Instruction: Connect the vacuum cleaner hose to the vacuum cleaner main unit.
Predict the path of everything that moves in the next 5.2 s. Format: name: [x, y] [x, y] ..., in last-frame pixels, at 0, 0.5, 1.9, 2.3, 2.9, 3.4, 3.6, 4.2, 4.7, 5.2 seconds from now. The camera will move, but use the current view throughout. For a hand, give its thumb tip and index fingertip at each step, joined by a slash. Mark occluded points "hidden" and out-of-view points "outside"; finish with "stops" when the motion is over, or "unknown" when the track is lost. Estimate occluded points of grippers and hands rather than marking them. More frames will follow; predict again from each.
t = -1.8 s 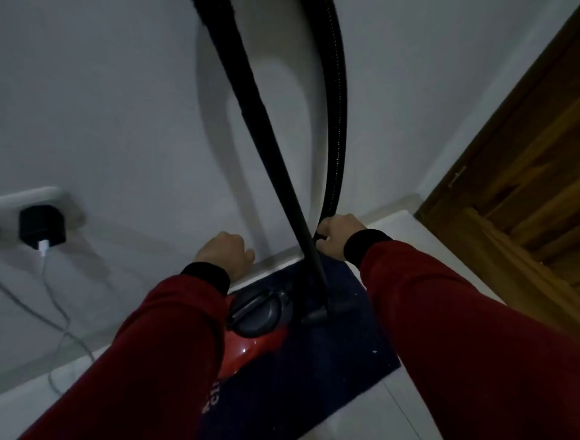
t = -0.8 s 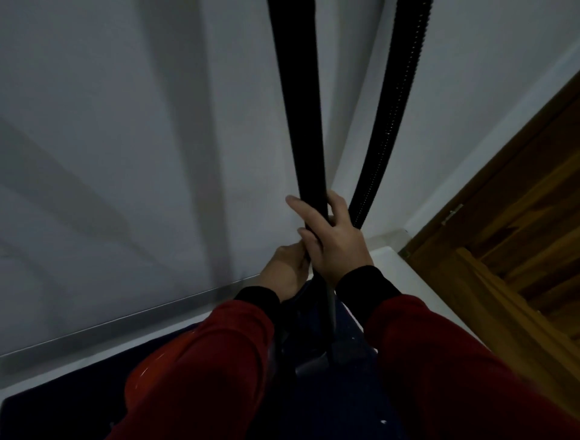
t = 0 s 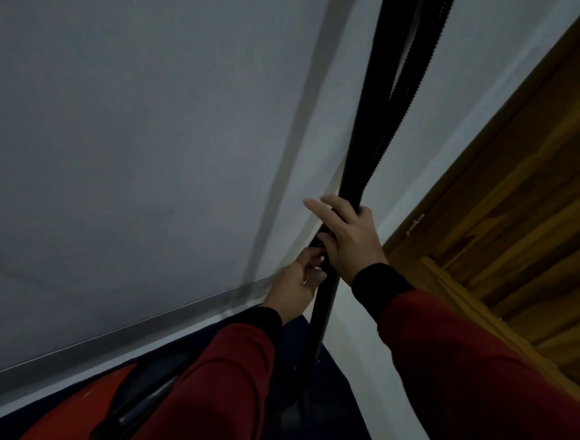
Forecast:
red canister vacuum cleaner: [104, 408] [104, 408] [160, 427] outside outside hidden hidden hidden hidden hidden
black vacuum wand with hose and floor nozzle: [352, 186] [374, 198] [349, 210] [348, 205] hidden hidden hidden hidden hidden hidden
left hand: [321, 271]/[324, 253] [322, 263]/[305, 235] [187, 422]/[202, 361] outside/[200, 369] unknown
right hand: [328, 229]/[309, 198] [345, 235]/[338, 202] [288, 255]/[294, 197] [282, 272]/[274, 205] unknown

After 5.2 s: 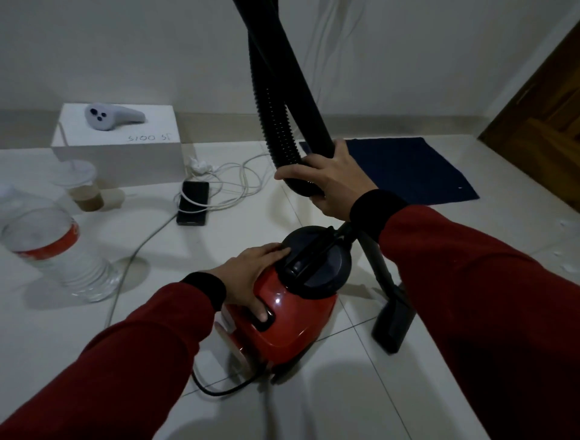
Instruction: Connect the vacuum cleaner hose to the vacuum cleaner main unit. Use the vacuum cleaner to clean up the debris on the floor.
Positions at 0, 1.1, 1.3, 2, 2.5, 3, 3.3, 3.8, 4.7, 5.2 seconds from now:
black vacuum wand with hose and floor nozzle: [319, 141] [299, 155] [298, 155] [314, 123] [300, 131] [308, 125] [395, 141] [518, 141] [560, 130] outside
left hand: [269, 317]/[288, 246] [246, 107]/[273, 33] [233, 96]/[261, 50] [297, 70]/[302, 57] outside/[283, 70] [316, 12]/[311, 74] [430, 75]/[412, 99] [579, 96]/[509, 115] outside/[546, 123] outside
right hand: [317, 188]/[280, 167] [307, 204]/[262, 186] [299, 202]/[256, 182] [342, 116]/[359, 188] [328, 130]/[361, 189] [330, 137]/[366, 180] [404, 149]/[426, 183] [507, 145]/[514, 169] [560, 129]/[564, 148] outside

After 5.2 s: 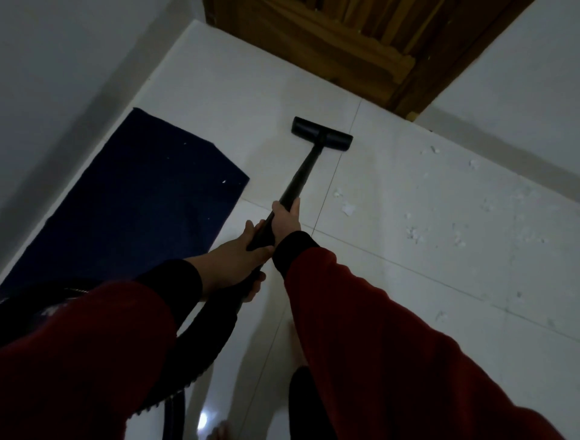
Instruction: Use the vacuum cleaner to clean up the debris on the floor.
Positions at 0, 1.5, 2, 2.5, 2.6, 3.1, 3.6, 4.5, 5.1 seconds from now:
black vacuum wand with hose and floor nozzle: [270, 230] [309, 256] [301, 339] [316, 435] outside outside outside outside outside
left hand: [275, 247]/[262, 218] [316, 276]/[308, 242] [304, 390]/[300, 335] outside outside outside outside outside outside
right hand: [275, 205]/[294, 197] [311, 230]/[331, 222] [302, 305]/[325, 287] [315, 388]/[336, 357] [319, 399]/[339, 367] outside outside outside outside

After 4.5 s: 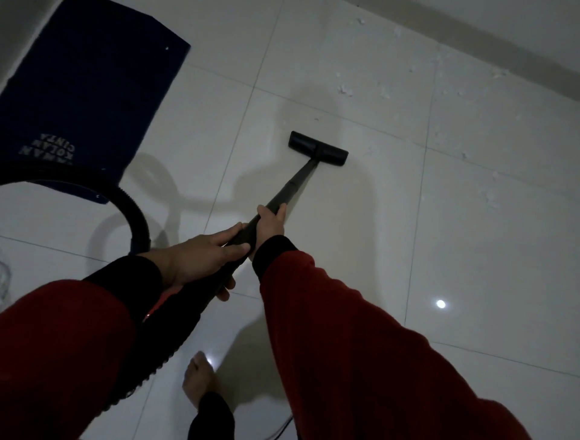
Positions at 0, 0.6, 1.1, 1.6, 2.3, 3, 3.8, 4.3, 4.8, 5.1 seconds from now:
black vacuum wand with hose and floor nozzle: [252, 231] [195, 299] [100, 397] outside [203, 340] [289, 217] [292, 96] [314, 55] [330, 16] outside
left hand: [253, 242]/[250, 217] [187, 337]/[191, 288] unknown
right hand: [258, 209]/[282, 203] [209, 267]/[245, 256] unknown

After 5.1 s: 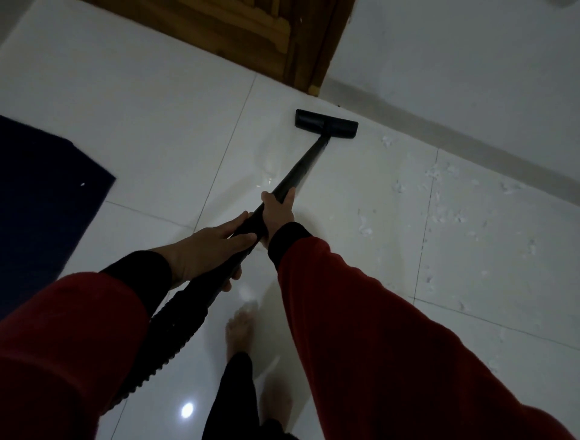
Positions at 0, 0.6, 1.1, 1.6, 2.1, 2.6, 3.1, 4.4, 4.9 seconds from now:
black vacuum wand with hose and floor nozzle: [259, 219] [280, 169] [326, 212] [334, 270] [297, 343] [256, 433] outside outside outside
left hand: [258, 233]/[253, 208] [279, 168]/[276, 153] [334, 220]/[322, 198] [347, 293]/[333, 260] [306, 393]/[296, 339] outside/[251, 437] outside outside outside
right hand: [260, 197]/[289, 190] [283, 152]/[310, 151] [325, 192]/[350, 187] [331, 245]/[356, 233] [299, 309]/[328, 291] [262, 386]/[297, 355] outside/[325, 404] outside outside

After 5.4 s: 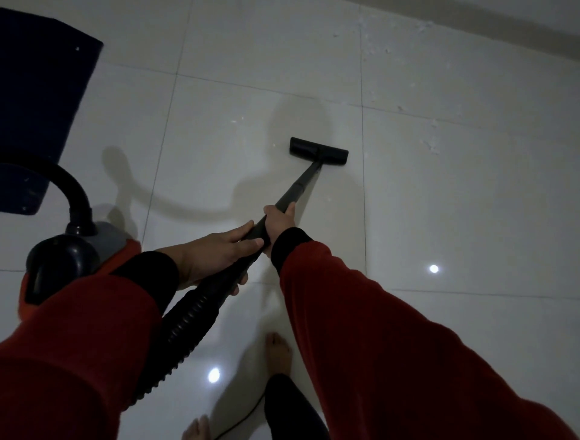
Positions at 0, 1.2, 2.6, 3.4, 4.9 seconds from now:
black vacuum wand with hose and floor nozzle: [262, 230] [216, 346] [306, 169] [283, 65] outside
left hand: [264, 240]/[257, 219] [202, 394]/[209, 344] [317, 165]/[304, 156] [287, 39]/[282, 47] outside
right hand: [262, 210]/[291, 202] [227, 315]/[264, 302] [301, 153]/[321, 148] [281, 58]/[302, 63] outside

